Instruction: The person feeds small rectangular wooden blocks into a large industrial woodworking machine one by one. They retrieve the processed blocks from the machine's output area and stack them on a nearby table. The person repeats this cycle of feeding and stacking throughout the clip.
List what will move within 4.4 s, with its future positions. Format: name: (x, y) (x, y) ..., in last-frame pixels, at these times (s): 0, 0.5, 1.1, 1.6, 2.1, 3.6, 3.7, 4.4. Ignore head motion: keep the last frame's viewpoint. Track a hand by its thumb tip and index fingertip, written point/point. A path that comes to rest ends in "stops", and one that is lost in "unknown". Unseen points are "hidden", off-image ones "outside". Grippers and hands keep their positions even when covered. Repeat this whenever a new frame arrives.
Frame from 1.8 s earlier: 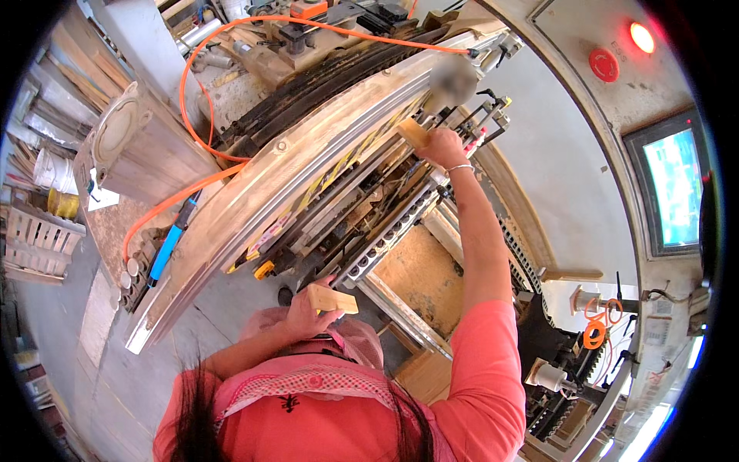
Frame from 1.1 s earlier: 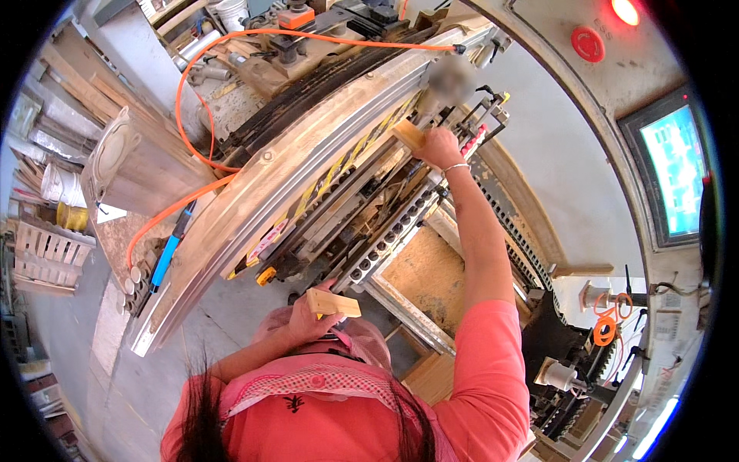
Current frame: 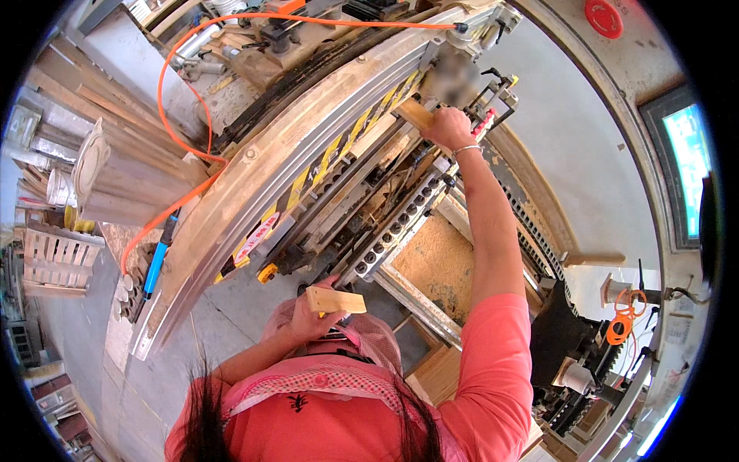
small rectangular wooden block: (336, 301) (336, 309) (196, 390) (139, 346) (165, 221) (200, 186) (202, 185) (141, 142)
small rectangular wooden block: (419, 117) (417, 117) (425, 114) (424, 126) hidden hidden hidden (432, 132)
left hand: (344, 314)/(338, 291) (341, 314)/(336, 291) (327, 318)/(313, 291) (209, 307)/(212, 292) (211, 206)/(217, 207) (223, 181)/(224, 178) (222, 180)/(224, 178) (263, 281)/(268, 275)
right hand: (427, 133)/(439, 126) (424, 133)/(438, 124) (431, 126)/(446, 118) (430, 125)/(445, 116) (409, 297)/(412, 286) (365, 390)/(379, 385) (364, 391)/(378, 385) (381, 454)/(386, 455)

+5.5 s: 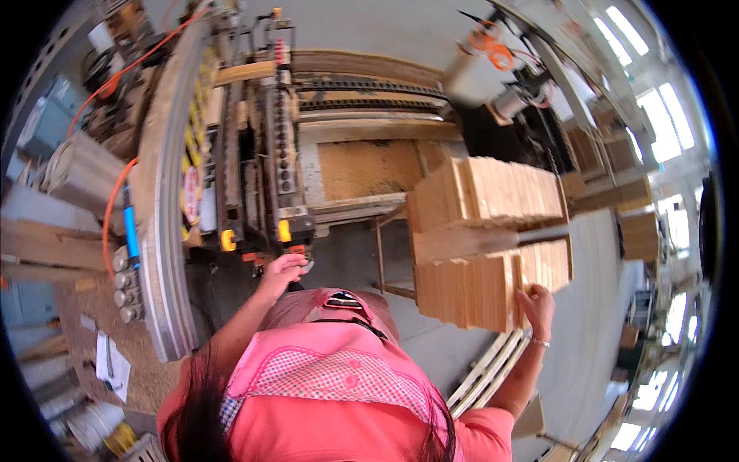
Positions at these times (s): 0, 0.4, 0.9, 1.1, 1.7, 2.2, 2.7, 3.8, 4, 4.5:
small rectangular wooden block: (245, 73) (245, 73) (245, 73) (231, 79) (249, 115) (269, 173) (266, 195) stops
small rectangular wooden block: (522, 291) (484, 183) (249, 71) (235, 76) (257, 111) (242, 77) (240, 79) stops
left hand: (298, 266)/(302, 258) (290, 233)/(296, 225) (275, 206)/(274, 197) (272, 210)/(269, 201) (263, 127)/(258, 123) (270, 177)/(266, 172) (282, 201)/(267, 191) stops
right hand: (520, 292)/(531, 291) (484, 206)/(493, 194) (270, 76)/(274, 67) (246, 80)/(253, 70) (278, 115)/(277, 105) (260, 83)/(260, 74) (254, 85)/(254, 74) (241, 89)/(244, 76) stops

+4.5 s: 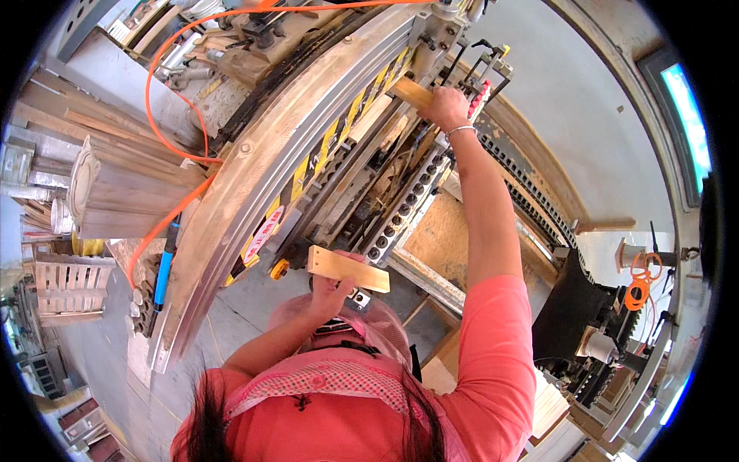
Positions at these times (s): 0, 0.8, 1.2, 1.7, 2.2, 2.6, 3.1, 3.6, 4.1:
left hand: (354, 279)/(349, 256) (354, 279)/(349, 257) (353, 279)/(347, 257) (354, 280)/(348, 258) (352, 280)/(350, 259) (352, 279)/(350, 257) (362, 284)/(360, 266) stops

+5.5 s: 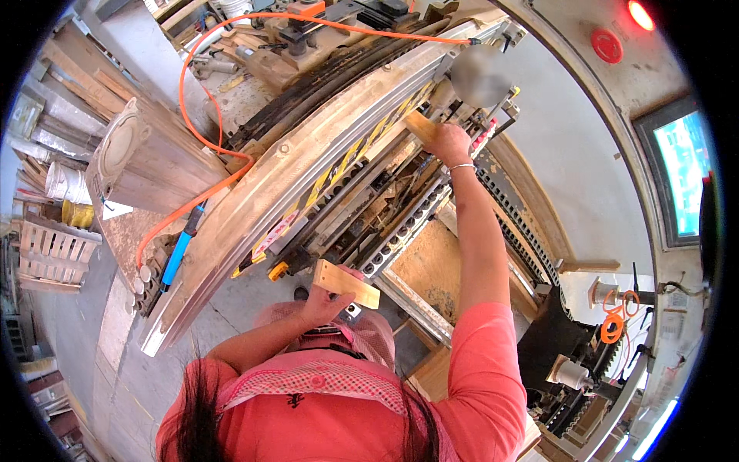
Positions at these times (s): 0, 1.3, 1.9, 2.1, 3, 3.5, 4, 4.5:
left hand: (354, 295)/(356, 277) (353, 297)/(353, 276) (354, 296)/(354, 277) (358, 295)/(357, 277) (362, 294)/(362, 278) (359, 290)/(360, 274) (353, 278)/(358, 270) (341, 272)/(353, 260)

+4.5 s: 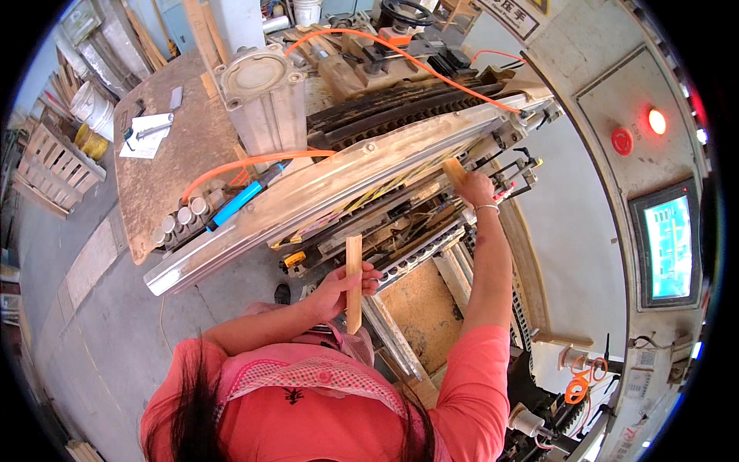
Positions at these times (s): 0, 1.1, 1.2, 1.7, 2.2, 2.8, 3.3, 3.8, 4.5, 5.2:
small rectangular wooden block: (353, 284) (337, 309) (341, 322) (344, 359) (345, 369) (343, 373) (401, 430) (410, 452) (417, 448) (419, 446)
small rectangular wooden block: (457, 176) (352, 313) (354, 329) (355, 367) (354, 377) (351, 381) (394, 439) (399, 458) (405, 451) (408, 449)
left hand: (358, 274)/(369, 267) (344, 310)/(363, 304) (347, 323)/(363, 323) (358, 355)/(369, 355) (361, 365)/(369, 368) (362, 371)/(367, 374) (410, 446)/(404, 445) outside (420, 460)/(411, 457) (422, 457)/(413, 455)
right hand: (455, 192)/(467, 183) (332, 324)/(360, 319) (332, 345)/(363, 342) outside outside outside outside outside outside outside

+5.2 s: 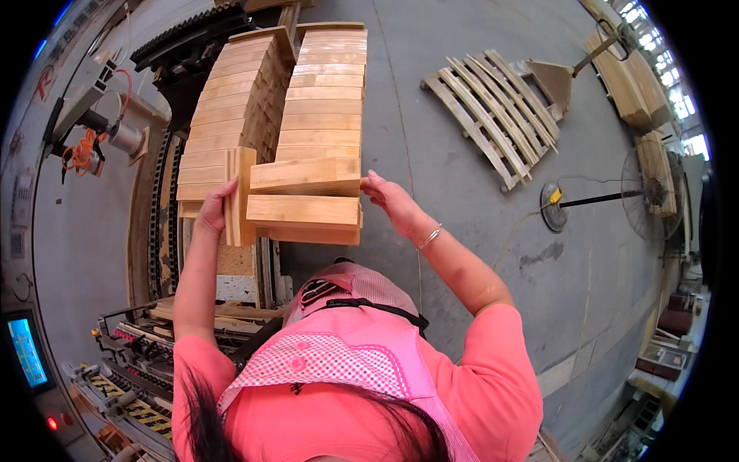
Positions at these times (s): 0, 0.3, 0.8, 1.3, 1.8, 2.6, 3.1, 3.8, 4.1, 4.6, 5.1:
small rectangular wooden block: (231, 196) (234, 199) (198, 253) (224, 339) (215, 387) (223, 396) (226, 388) (233, 394) (227, 390) (223, 384) (217, 381)
small rectangular wooden block: (245, 196) (249, 197) (209, 242) (224, 326) (211, 380) (216, 390) (219, 382) (227, 387) (221, 384) (217, 378) (210, 375)
small rectangular wooden block: (303, 210) (303, 210) (292, 208) (256, 229) (208, 367) (145, 375) (152, 376) stops
left hand: (232, 179)/(248, 176) (235, 181)/(251, 177) (189, 233)/(211, 222) (207, 330)/(218, 310) (203, 383)/(200, 370) (208, 392)/(212, 388) (212, 382)/(214, 380) (221, 387)/(221, 384) (215, 384)/(215, 381) (211, 378)/(211, 375) (204, 375)/(206, 372)
right hand: (372, 173)/(355, 182) (374, 162)/(359, 171) (320, 224)/(317, 194) (285, 253)/(274, 230) (218, 378)/(208, 365) (145, 366)/(139, 361) (151, 369)/(143, 365) (151, 366)/(141, 361) (153, 371)/(143, 363) stops

